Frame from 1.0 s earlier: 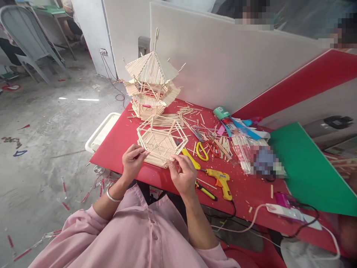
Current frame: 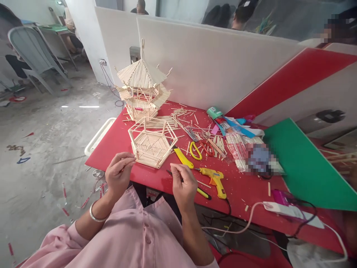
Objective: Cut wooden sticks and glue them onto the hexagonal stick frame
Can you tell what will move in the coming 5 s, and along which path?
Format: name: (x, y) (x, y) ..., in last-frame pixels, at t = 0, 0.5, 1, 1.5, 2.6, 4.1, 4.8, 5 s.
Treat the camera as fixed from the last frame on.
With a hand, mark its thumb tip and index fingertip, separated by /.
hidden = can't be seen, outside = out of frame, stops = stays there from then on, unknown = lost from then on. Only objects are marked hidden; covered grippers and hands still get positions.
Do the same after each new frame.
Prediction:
long wooden stick: hidden hidden hidden hidden hidden (171, 177) (151, 164) (151, 162)
left hand: (132, 161)/(136, 162) (169, 181)/(157, 192) (180, 186)/(171, 192) (165, 178)/(156, 187) (148, 177)/(147, 180) (153, 175)/(156, 180) (149, 163)/(149, 172) (152, 165)/(151, 175)
right hand: (174, 168)/(170, 166) (169, 188)/(165, 182) (181, 185)/(178, 179) (175, 179)/(173, 185) (175, 130)/(177, 127) (183, 189)/(182, 193) (155, 185)/(152, 195) (153, 183)/(151, 194)

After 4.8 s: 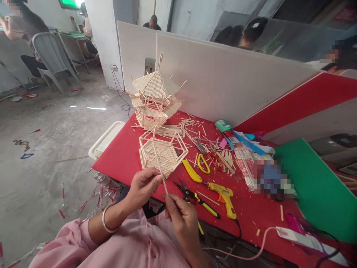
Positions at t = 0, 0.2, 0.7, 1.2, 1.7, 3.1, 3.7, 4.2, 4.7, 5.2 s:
long wooden stick: (162, 176) (163, 174) (164, 171) (163, 172) (161, 166) (164, 142) stops
left hand: (163, 176)/(161, 185) (166, 177)/(162, 187) (166, 180)/(165, 185) (166, 178)/(166, 185) (156, 173)/(158, 177) (163, 150)/(153, 158) (160, 148)/(151, 152) (158, 147)/(151, 153) stops
right hand: (166, 198)/(162, 209) (164, 196)/(161, 207) (161, 196)/(159, 214) (162, 197)/(160, 209) (169, 196)/(163, 199) (170, 143)/(163, 140) (172, 138)/(166, 135) (173, 139)/(167, 133) (174, 142)/(168, 135) (174, 143)/(168, 136)

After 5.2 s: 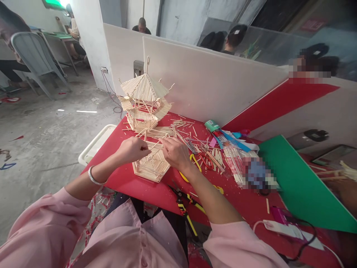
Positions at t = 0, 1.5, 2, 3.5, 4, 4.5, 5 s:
hexagonal stick frame: (153, 160) (153, 160) (153, 160) (153, 160) (153, 160) (153, 160) (145, 159)
long wooden stick: (155, 145) (152, 147) (155, 145) (153, 146) (153, 142) (175, 131) (167, 152)
left hand: (148, 150)/(142, 155) (149, 151)/(143, 156) (149, 153)/(149, 155) (145, 155)/(149, 158) (145, 155)/(149, 157) (132, 170)/(126, 174) (124, 160)/(124, 164)
right hand: (165, 145)/(159, 138) (165, 145)/(159, 139) (165, 144)/(158, 139) (165, 145)/(158, 139) (163, 140)/(159, 141) (177, 142)/(177, 145) (167, 159)/(168, 162)

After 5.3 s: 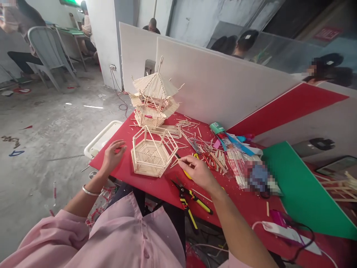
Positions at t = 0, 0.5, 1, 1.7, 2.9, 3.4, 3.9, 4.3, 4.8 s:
long wooden stick: (171, 147) (152, 140) (154, 140) stops
left hand: (126, 146)/(127, 144) (135, 135)/(137, 135) (138, 136)/(137, 138) (138, 137)/(138, 138) (125, 140)/(137, 137) stops
right hand: (178, 161)/(178, 164) (165, 145)/(164, 145) (170, 145)/(169, 145) (177, 145)/(175, 143) (179, 146)/(177, 145) (180, 147)/(176, 145) (180, 147)/(176, 145) (180, 147)/(176, 145) (181, 147)/(172, 145)

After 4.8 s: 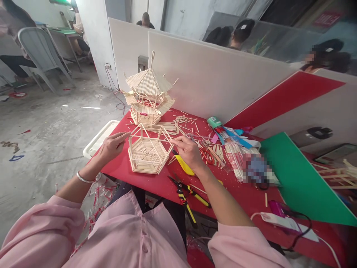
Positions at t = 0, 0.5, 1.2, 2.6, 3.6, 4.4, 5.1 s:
long wooden stick: (151, 138) (152, 138) (157, 139) (156, 138) (136, 105) stops
yellow hot glue gun: (220, 182) hidden hidden (208, 156) (147, 130) stops
left hand: (121, 140)/(132, 134) (137, 132)/(140, 133) (150, 135)/(152, 143) (152, 136)/(153, 141) (133, 118)/(134, 117) stops
right hand: (177, 143)/(168, 142) (177, 143)/(167, 141) (190, 168)/(185, 166) (195, 163)/(204, 166) (148, 137)/(156, 134) stops

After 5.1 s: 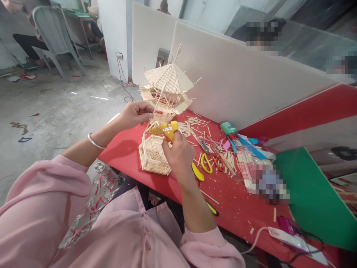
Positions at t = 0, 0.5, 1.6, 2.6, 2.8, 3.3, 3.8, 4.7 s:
long wooden stick: (157, 102) (158, 102) (160, 102) (172, 137) (171, 138) stops
yellow hot glue gun: (167, 130) (168, 131) (235, 190) (239, 199) stops
right hand: (167, 139)/(173, 135) (166, 139)/(173, 136) (229, 195)/(230, 197) (190, 141)/(187, 139) (189, 142)/(186, 140) (187, 143)/(184, 141) stops

